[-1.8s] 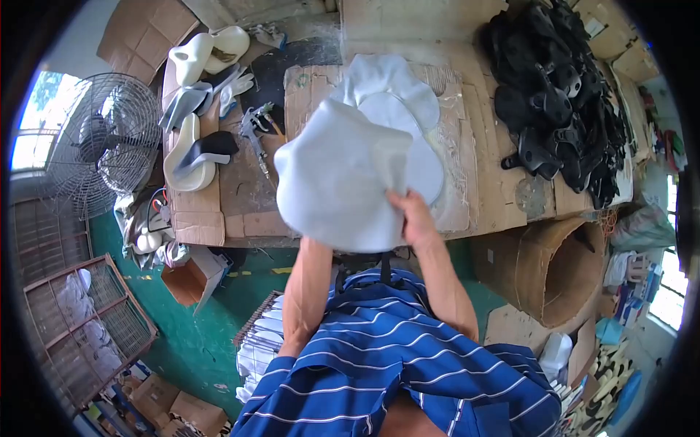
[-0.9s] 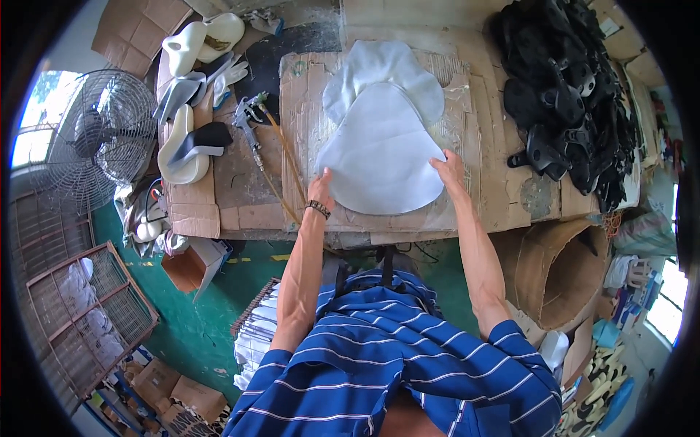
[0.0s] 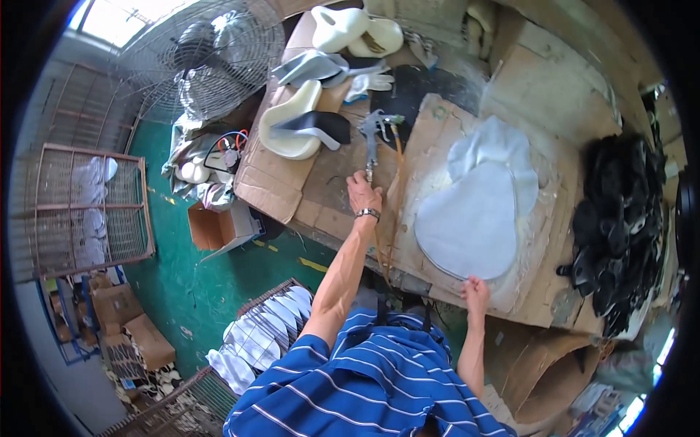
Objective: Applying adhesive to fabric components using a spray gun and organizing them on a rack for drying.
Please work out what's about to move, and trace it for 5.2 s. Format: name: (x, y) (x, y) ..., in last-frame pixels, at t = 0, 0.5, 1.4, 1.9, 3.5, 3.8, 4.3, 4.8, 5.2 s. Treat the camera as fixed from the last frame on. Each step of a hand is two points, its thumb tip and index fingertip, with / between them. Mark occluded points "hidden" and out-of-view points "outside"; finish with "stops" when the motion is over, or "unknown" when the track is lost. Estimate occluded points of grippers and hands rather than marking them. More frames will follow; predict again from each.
metal spray gun: (374, 131) (377, 138) (541, 362) (518, 410) (485, 425) (515, 404) (509, 419) stops
left hand: (378, 189)/(364, 174) (401, 192)/(400, 188) (431, 272)/(443, 267) (431, 264)/(438, 262) (356, 290)/(361, 288) (346, 299)/(350, 299) (350, 293)/(357, 293) stops
right hand: (468, 281)/(469, 278) (424, 207)/(428, 203) (520, 360)/(535, 340) (498, 407)/(523, 386) (468, 421)/(492, 401) (495, 398)/(523, 381) (490, 415)/(514, 398) (490, 417)/(517, 400) (493, 420)/(518, 403)

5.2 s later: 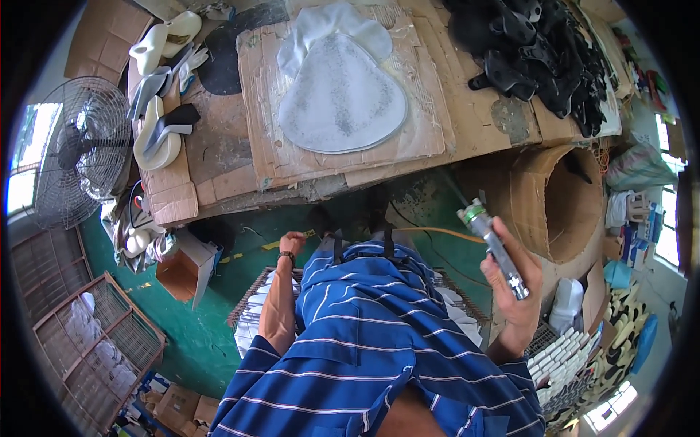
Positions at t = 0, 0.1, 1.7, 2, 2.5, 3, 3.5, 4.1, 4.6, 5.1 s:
light gray saddle-shaped fabric piece: (342, 99) (342, 99) (277, 342) outside (388, 422) (398, 353) (242, 387) hidden hidden hidden
metal spray gun: (493, 246) (498, 243) (410, 200) (349, 281) (342, 330) (340, 309) (256, 279) (274, 237) (256, 228) (219, 131)
stained gray fabric piece: (150, 90) (150, 90) (150, 90) (150, 90) (150, 90) (150, 90) (150, 90) (150, 90) (146, 89) (163, 200)
left hand: (300, 239)/(304, 235) (299, 233)/(303, 229) (292, 286)/(277, 275) (319, 369)/(310, 371) (415, 376)/(408, 380) (431, 321)/(434, 325) (228, 267)/(223, 264) (142, 111)/(147, 113) (126, 102)/(130, 106) (149, 217)/(145, 202)
right hand: (486, 265)/(500, 222) (487, 266)/(501, 224) (424, 213)/(420, 200) (362, 272)/(351, 260) (353, 312)/(323, 311) (358, 294)/(323, 297) (283, 287)/(240, 259) (255, 251)/(280, 217) (242, 239)/(260, 211) (233, 140)/(221, 114)

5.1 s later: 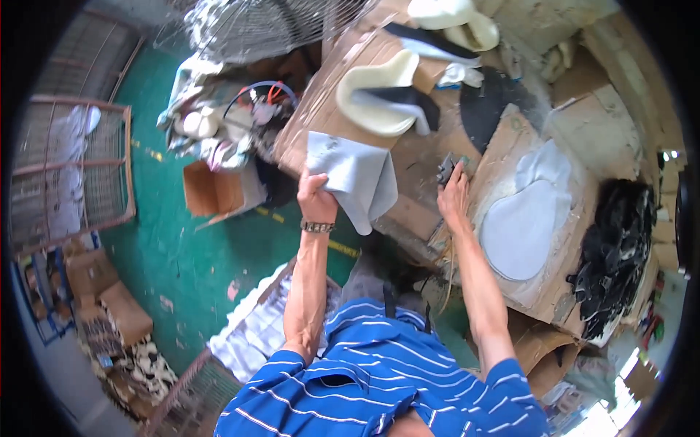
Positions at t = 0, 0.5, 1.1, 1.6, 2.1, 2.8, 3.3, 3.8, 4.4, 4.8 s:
metal spray gun: (448, 172) (437, 186) stops
stained gray fabric piece: (352, 177) (356, 236) (383, 265) (388, 266) (402, 266) (370, 267) (375, 282) (385, 284) (375, 234) (377, 187)
left hand: (318, 176)/(319, 151) (319, 238)/(330, 203) (341, 259)/(359, 227) (341, 265)/(365, 246) (376, 277)/(391, 246) (337, 249)/(352, 242) (359, 259)/(348, 259) (373, 264)/(359, 262) (350, 207)/(346, 199) (367, 158)/(354, 148)
right hand: (445, 188)/(461, 161) (353, 207)/(355, 165) (398, 243)/(389, 237) (400, 257)/(401, 254) (417, 256)/(422, 256) (398, 261)/(390, 254) (383, 283)/(391, 281) (402, 291)/(408, 293) (409, 223)/(403, 231) (407, 163)/(415, 175)

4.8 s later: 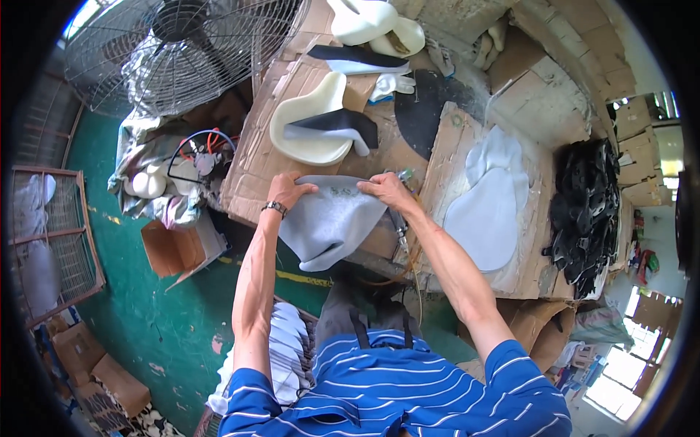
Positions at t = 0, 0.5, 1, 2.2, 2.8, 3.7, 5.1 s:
dirty gray work glove: (440, 56) (440, 56) (440, 56) (440, 56) (439, 57) (365, 168) (362, 189)
left hand: (315, 188)/(301, 181) (314, 184)/(300, 175) (324, 205)/(317, 186) (334, 219)/(317, 187) (331, 223)/(315, 192) (337, 219)/(323, 187) (334, 216)/(321, 186)
right hand: (356, 187)/(367, 195) (364, 174)/(373, 185) (374, 177)/(383, 189) (425, 138)/(429, 136) (443, 68)/(446, 67) (384, 178)/(378, 169) (389, 194)/(374, 184)

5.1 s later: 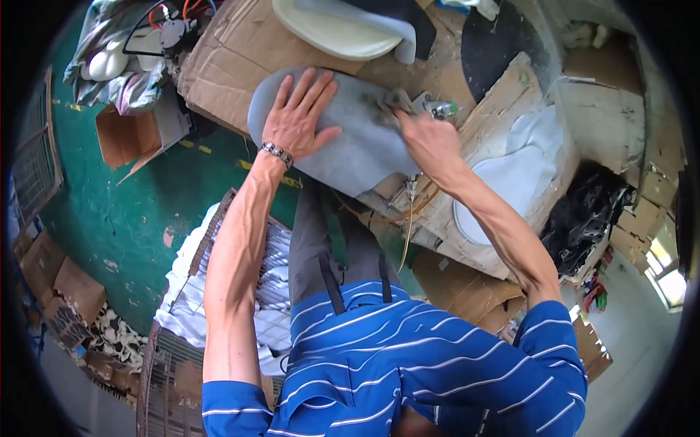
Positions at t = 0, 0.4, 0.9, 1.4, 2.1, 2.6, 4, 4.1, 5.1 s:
dirty gray work glove: (396, 106) (370, 92) (367, 93) (404, 101) (363, 91) (413, 99) (480, 93) (450, 88) (409, 79)
right hand: (425, 125)/(411, 103) (404, 116)/(393, 101) (401, 115)/(387, 98) (434, 116)/(419, 99) (394, 110)/(376, 94) (438, 114)/(430, 102) (486, 119)/(477, 97) (459, 116)/(448, 95) (426, 113)/(412, 90)

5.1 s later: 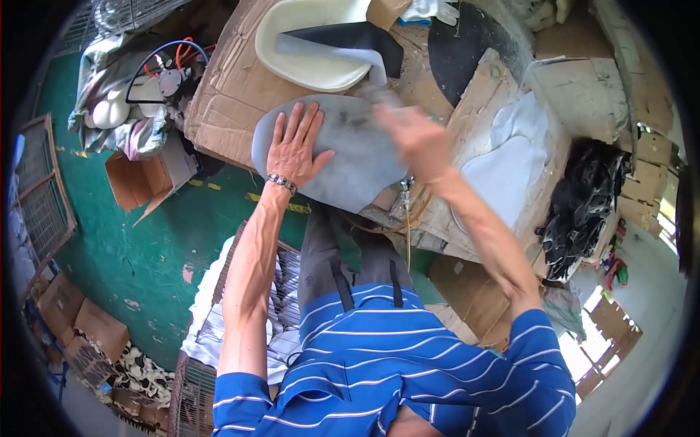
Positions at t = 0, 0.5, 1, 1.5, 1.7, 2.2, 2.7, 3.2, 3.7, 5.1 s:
stained gray fabric piece: (334, 151) (334, 151) (334, 151) (334, 151) (334, 151) (334, 151) (337, 150) (374, 222) (433, 297) (284, 208)
dirty gray work glove: (377, 101) (339, 118) (346, 119) (483, 30) (473, 22) (459, 22) stops
right hand: (403, 126)/(386, 108) (382, 126)/(368, 113) (388, 127)/(373, 117) (491, 48)/(489, 55) (488, 32)/(498, 38) (459, 72)/(453, 72) (402, 208)/(405, 200) (430, 190)/(397, 170) (450, 295)/(440, 274) (342, 188)/(327, 187)

